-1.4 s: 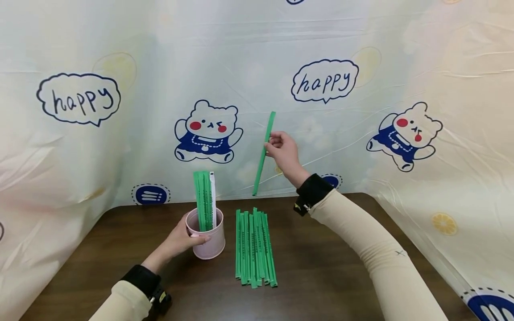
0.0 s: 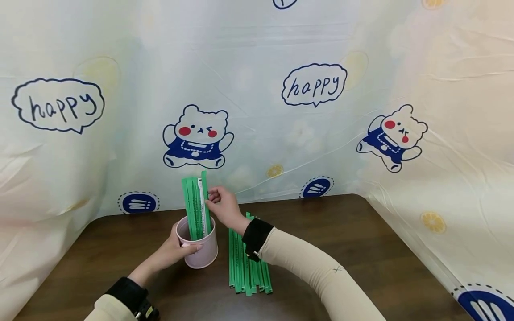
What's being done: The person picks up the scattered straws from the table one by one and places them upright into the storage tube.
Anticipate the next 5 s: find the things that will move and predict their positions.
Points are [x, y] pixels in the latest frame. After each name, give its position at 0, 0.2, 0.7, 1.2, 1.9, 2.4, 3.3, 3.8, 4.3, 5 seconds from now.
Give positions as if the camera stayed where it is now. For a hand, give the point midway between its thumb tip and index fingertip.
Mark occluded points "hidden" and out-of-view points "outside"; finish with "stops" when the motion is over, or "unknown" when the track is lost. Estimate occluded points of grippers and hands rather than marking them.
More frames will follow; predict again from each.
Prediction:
green paper-wrapped straw: [265, 254] [265, 254] [265, 254] [265, 254] [265, 254] [269, 255] [272, 244] [273, 210] [267, 166] [218, 169]
right hand: [199, 198] [199, 202] [201, 205] [243, 193] [255, 232] [253, 234] [257, 221] [267, 187] [263, 149] [212, 154]

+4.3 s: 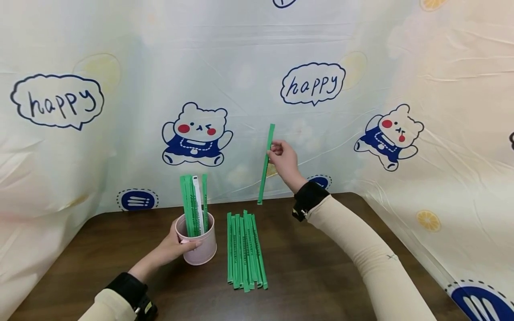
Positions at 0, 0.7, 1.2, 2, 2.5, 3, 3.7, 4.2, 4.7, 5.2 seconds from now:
green paper-wrapped straw: [266, 164] [217, 167] [204, 195] [204, 209] stops
green paper-wrapped straw: hidden hidden hidden hidden [261, 250] [261, 250] [266, 249] [270, 244] [273, 225] [274, 197]
right hand: [261, 147] [212, 152] [197, 181] [199, 201] [228, 199] [250, 226] [247, 227] [256, 223] [263, 202] [267, 175]

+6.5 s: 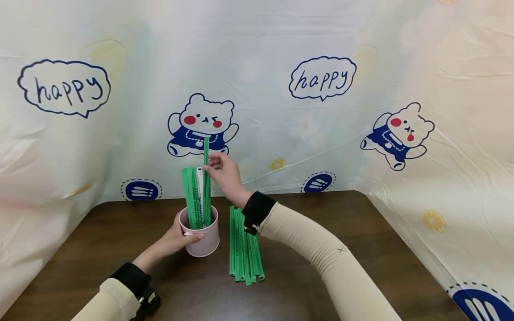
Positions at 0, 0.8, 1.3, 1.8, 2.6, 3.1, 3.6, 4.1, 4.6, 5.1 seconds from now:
green paper-wrapped straw: [206, 180] [204, 203] hidden hidden hidden hidden hidden hidden hidden hidden
green paper-wrapped straw: [259, 243] [259, 243] [259, 243] [259, 243] [260, 242] [266, 225] [266, 179] [243, 158] [215, 173] [209, 196]
right hand: [198, 162] [199, 190] [232, 195] [243, 216] [246, 221] [259, 203] [261, 160] [238, 139] [209, 156] [202, 182]

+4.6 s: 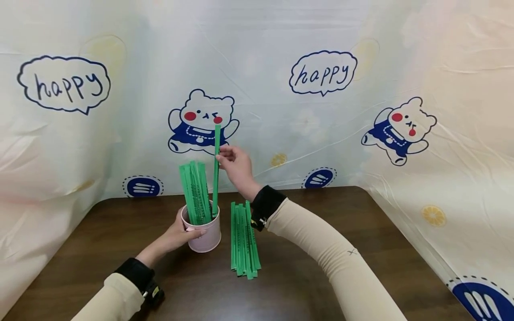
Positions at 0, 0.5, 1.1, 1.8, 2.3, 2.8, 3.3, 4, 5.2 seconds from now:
green paper-wrapped straw: [216, 169] [210, 192] [207, 197] stops
green paper-wrapped straw: hidden hidden hidden [255, 236] [255, 236] [258, 235] [255, 236] [253, 232] [280, 168]
right hand: [210, 153] [202, 179] [206, 186] [239, 206] [242, 222] [241, 218] [243, 222] [244, 213] [274, 155]

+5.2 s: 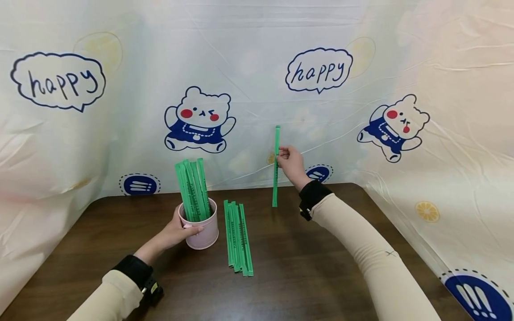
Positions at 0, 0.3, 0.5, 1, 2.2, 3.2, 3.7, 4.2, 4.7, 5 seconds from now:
green paper-wrapped straw: [276, 166] [267, 155] [254, 151] [213, 157] [206, 193] stops
green paper-wrapped straw: [247, 239] [247, 239] [247, 239] [247, 239] [247, 239] [247, 239] [247, 237] [263, 225] [282, 189] [285, 163]
right hand: [270, 152] [262, 141] [248, 136] [208, 143] [207, 182] [235, 219] [235, 216] [253, 204] [276, 169] [281, 145]

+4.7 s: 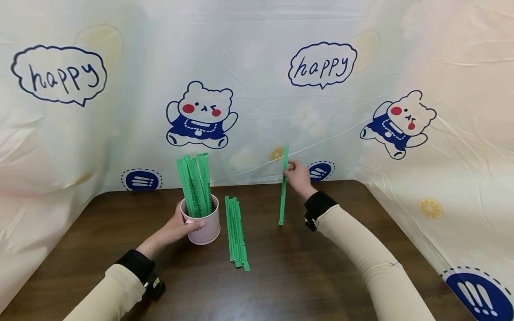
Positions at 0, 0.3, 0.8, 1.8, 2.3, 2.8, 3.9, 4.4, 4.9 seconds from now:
green paper-wrapped straw: [284, 185] [288, 159] [257, 135] [205, 184] [205, 190] hidden hidden hidden hidden
right hand: [278, 166] [283, 141] [252, 119] [196, 171] [195, 180] [212, 177] [234, 217] [236, 216] [242, 214]

